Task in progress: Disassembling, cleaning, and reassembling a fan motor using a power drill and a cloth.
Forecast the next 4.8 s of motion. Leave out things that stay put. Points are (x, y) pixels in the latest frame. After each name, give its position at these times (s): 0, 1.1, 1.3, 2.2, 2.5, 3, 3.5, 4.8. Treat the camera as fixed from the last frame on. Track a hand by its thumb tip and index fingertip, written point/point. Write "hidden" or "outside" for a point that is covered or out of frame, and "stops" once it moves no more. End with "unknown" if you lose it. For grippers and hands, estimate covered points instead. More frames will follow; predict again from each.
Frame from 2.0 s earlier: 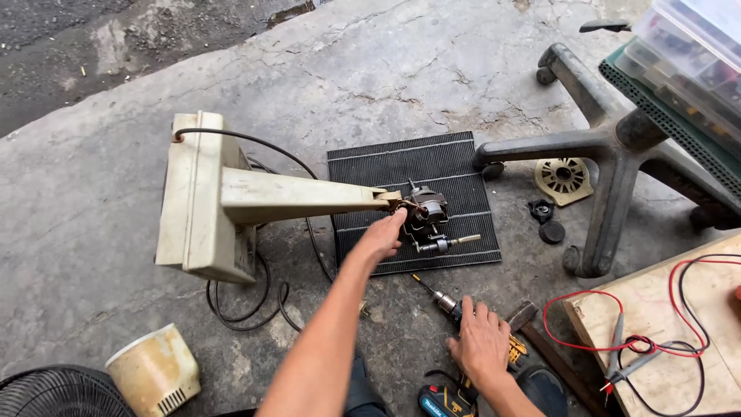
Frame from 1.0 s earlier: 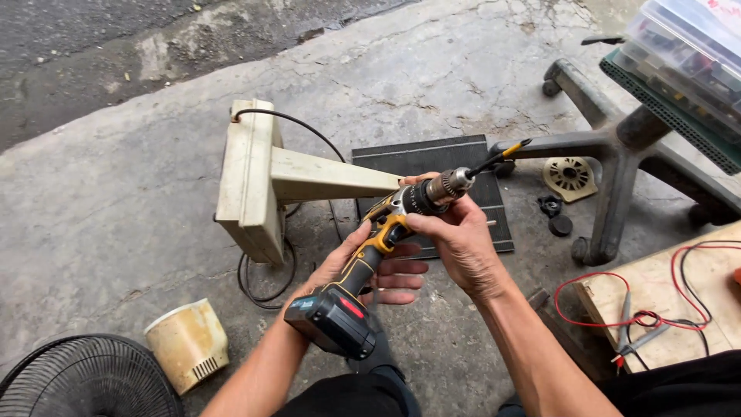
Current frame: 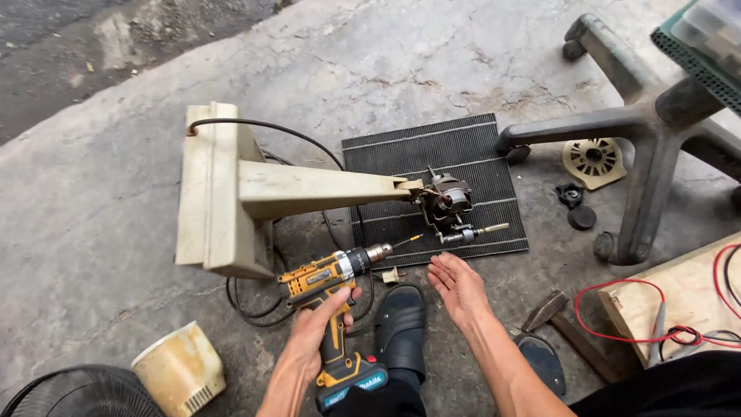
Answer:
yellow and black cordless drill: (328, 292) (337, 296) (337, 296) (331, 288) (332, 289) (331, 287) (330, 288) (317, 308)
small gearbox with shaft: (467, 234) (452, 226) (451, 226) (451, 227) (453, 228) (454, 230) (455, 232) (462, 244)
left hand: (346, 295)/(350, 288) (348, 287)/(353, 280) (350, 287)/(355, 281) (351, 283)/(353, 279) (350, 283)/(354, 284) (349, 281)/(351, 283) (347, 285)/(350, 288) (333, 299)/(335, 296)
right hand: (447, 259)/(442, 254) (439, 237)/(436, 236) (439, 235)/(436, 234) (436, 235)/(436, 235) (437, 235)/(435, 236) (436, 239)/(436, 239) (437, 240)/(436, 241) (450, 254)/(447, 254)

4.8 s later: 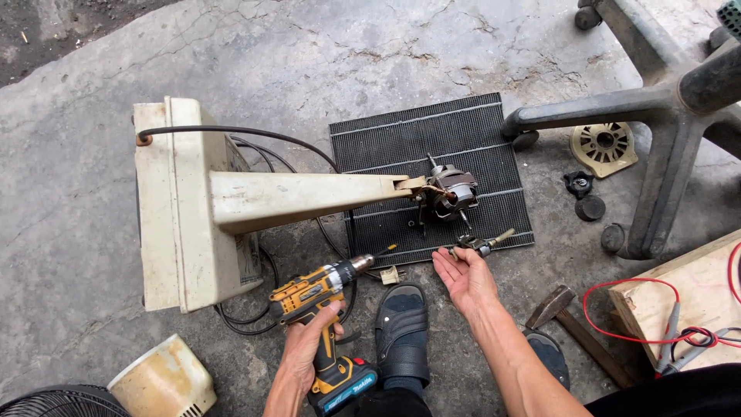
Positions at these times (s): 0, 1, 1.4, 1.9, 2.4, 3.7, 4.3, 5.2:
yellow and black cordless drill: (315, 307) (291, 296) stops
small gearbox with shaft: (478, 246) (475, 264) stops
left hand: (337, 309)/(337, 300) (412, 251)/(401, 224) (406, 239)/(406, 220) (403, 240)/(411, 227) (453, 284)/(460, 265) (445, 315)/(434, 295) (446, 313)/(436, 294) (443, 255)/(441, 241)
right hand: (460, 251)/(456, 250) (476, 288)/(466, 284) (484, 297)/(479, 288) (479, 305)/(473, 297) (476, 277)/(461, 270) (583, 175)/(573, 173) (583, 186)/(573, 180) (494, 276)/(485, 251)

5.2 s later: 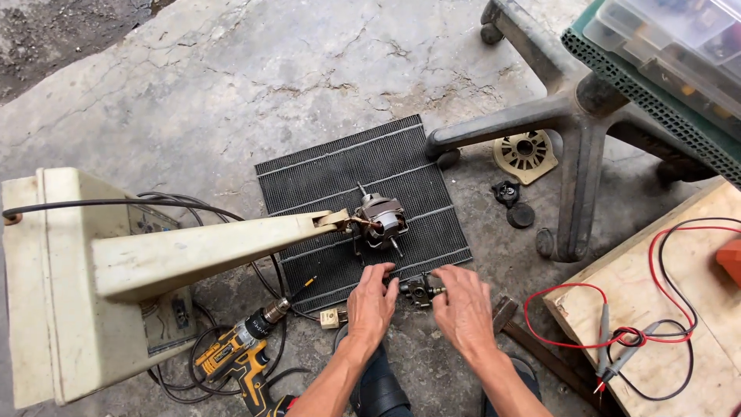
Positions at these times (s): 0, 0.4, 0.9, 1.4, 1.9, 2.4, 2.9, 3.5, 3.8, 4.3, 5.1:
small gearbox with shaft: (421, 292) (416, 296) (462, 269) (493, 223) (494, 221) (494, 221) (494, 221) (494, 221) (494, 221) (497, 224) (497, 187)
left hand: (394, 282)/(391, 267) (398, 279)/(391, 268) (388, 271)/(386, 268) (396, 267)/(394, 257) (396, 266)/(395, 262) (456, 284)/(460, 270) (428, 335)/(433, 324) (417, 353)/(415, 355) (416, 352)/(417, 356) (421, 348)/(421, 349) (419, 348)/(418, 348)
right hand: (446, 298)/(435, 272) (442, 316)/(444, 300) (481, 291)/(477, 290) (502, 253)/(514, 241) (413, 303)/(413, 285) (455, 269)/(448, 261) (510, 210)/(503, 209) (476, 171)/(469, 171) (523, 184)/(518, 173) (500, 250)/(508, 247) (498, 207)/(501, 203)

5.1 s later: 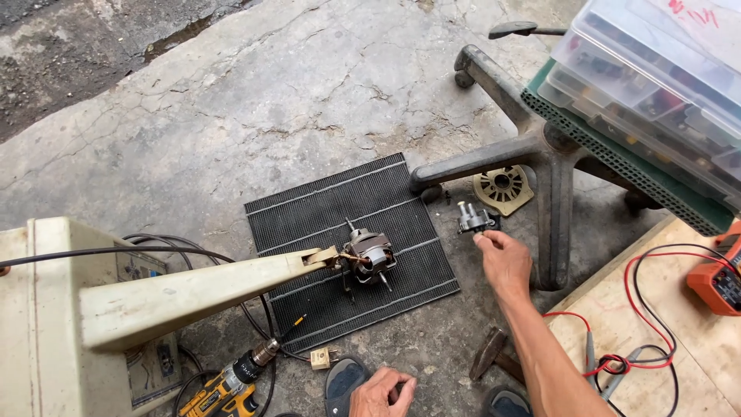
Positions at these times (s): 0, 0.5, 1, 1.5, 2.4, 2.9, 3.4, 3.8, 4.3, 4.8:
small gearbox with shaft: (476, 222) (469, 203) (487, 197) stops
small white cloth: hidden hidden hidden hidden outside outside (645, 347) (457, 283) (403, 286) (404, 285)
left hand: (410, 385)/(410, 385) (410, 385)/(408, 387) (396, 383)/(396, 372) (323, 358)/(318, 327) outside outside/(720, 209) (444, 323)/(420, 268) (378, 387)/(378, 365) (375, 378)/(378, 365) (374, 378)/(377, 368)
right hand: (479, 240)/(483, 236) (476, 214)/(474, 219) (464, 304)/(470, 288) (542, 358)/(556, 291) (738, 415)/(721, 384) (726, 379)/(737, 369) (665, 344)/(654, 336) (463, 269)/(454, 270) (405, 276)/(399, 273) (401, 278)/(402, 289)

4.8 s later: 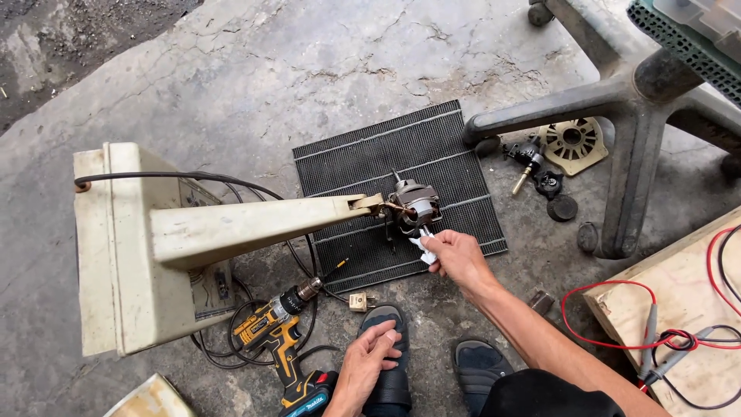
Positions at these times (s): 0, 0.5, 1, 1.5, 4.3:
yellow and black cordless drill: (274, 328) (274, 328) (274, 328) (274, 328) (297, 339)
small white cloth: (425, 247) (419, 245) (422, 245) (424, 253) (507, 252)
left hand: (390, 335)/(395, 327) (388, 337)/(393, 328) (388, 338)/(394, 329) (389, 337)/(395, 330) (322, 372)/(311, 373)

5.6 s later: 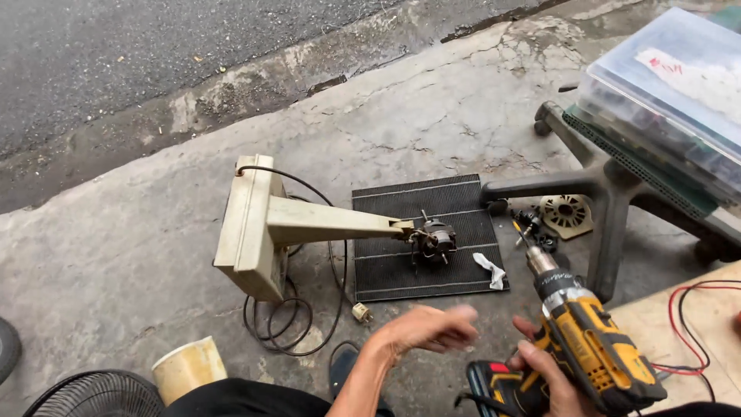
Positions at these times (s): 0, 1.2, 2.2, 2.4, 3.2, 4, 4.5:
yellow and black cordless drill: (579, 347) (515, 344) (485, 335) (491, 331) (487, 335) (469, 329) (477, 323)
beige fan body with motor: (303, 222) (255, 229) (264, 223) (258, 223) (256, 220) (253, 224) (250, 229)
left hand: (462, 314)/(466, 332) (408, 231)/(417, 247) (410, 260)/(411, 288) (405, 266)/(408, 288) (404, 265)/(408, 283) (403, 266)/(404, 282) (411, 260)/(399, 282)
right hand: (526, 351)/(528, 320) (471, 358)/(484, 327) (461, 350)/(461, 332) (462, 338)/(462, 327) (456, 331)/(461, 330) (448, 342)/(457, 341) (453, 340)/(470, 329)

